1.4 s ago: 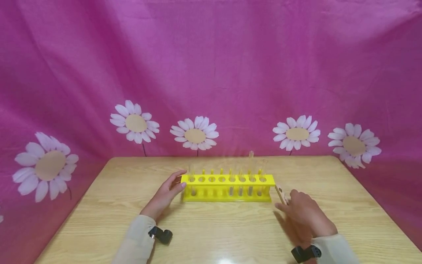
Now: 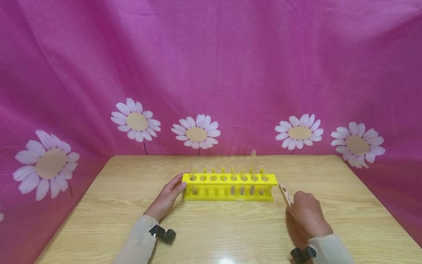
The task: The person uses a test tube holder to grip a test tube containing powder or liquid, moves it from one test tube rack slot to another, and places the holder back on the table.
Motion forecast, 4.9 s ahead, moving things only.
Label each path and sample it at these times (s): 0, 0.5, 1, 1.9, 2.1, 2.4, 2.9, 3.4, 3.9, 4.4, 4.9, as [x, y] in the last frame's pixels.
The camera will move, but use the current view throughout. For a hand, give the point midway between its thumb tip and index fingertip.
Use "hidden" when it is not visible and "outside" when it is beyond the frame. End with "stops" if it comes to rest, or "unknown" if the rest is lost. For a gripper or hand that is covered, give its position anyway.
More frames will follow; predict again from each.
wooden test tube holder: [288, 198] [289, 198] [294, 186] [287, 159] [282, 158] [276, 157] [262, 161] [253, 165] [248, 167] [246, 168] [242, 174]
right hand: [292, 206] [294, 203] [298, 192] [290, 167] [285, 165] [281, 166] [270, 170] [261, 172] [256, 175] [254, 177] [252, 180]

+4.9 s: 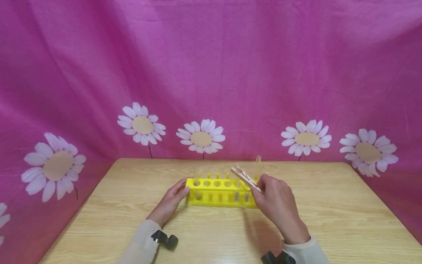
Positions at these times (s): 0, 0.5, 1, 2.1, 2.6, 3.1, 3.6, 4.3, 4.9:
wooden test tube holder: [247, 180] [246, 183] [246, 185] [246, 183] [248, 179] [250, 176] [250, 170] [244, 172] [239, 176]
glass test tube with gray powder: [237, 183] [237, 183] [238, 183] [238, 181] [240, 176] [241, 170] [239, 164] [233, 166] [230, 170]
right hand: [257, 186] [256, 189] [255, 190] [256, 189] [259, 186] [259, 184] [259, 180] [253, 182] [248, 185]

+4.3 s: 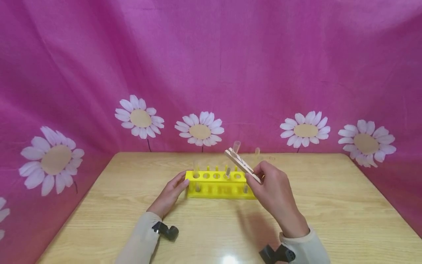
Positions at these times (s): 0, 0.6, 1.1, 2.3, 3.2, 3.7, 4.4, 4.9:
wooden test tube holder: [243, 165] [238, 169] [236, 173] [236, 178] [235, 179] [235, 177] [235, 170] [237, 167]
glass test tube with gray powder: [232, 159] [229, 163] [227, 169] [227, 176] stops
right hand: [252, 175] [247, 178] [246, 180] [246, 184] [245, 185] [245, 183] [245, 180] [245, 178]

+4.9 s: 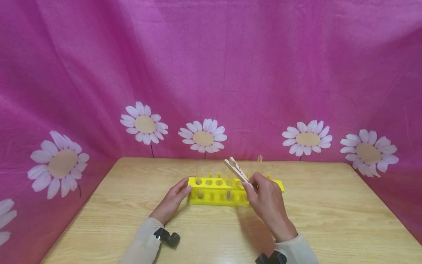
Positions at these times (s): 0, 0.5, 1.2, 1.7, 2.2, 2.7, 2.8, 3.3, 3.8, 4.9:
wooden test tube holder: [239, 173] [240, 170] [246, 168] [253, 166] [286, 163] [300, 171] [301, 174] [301, 191] [302, 197] [298, 204]
right hand: [247, 184] [248, 181] [254, 178] [258, 177] [290, 171] [306, 177] [306, 180] [305, 198] [304, 207] [303, 211]

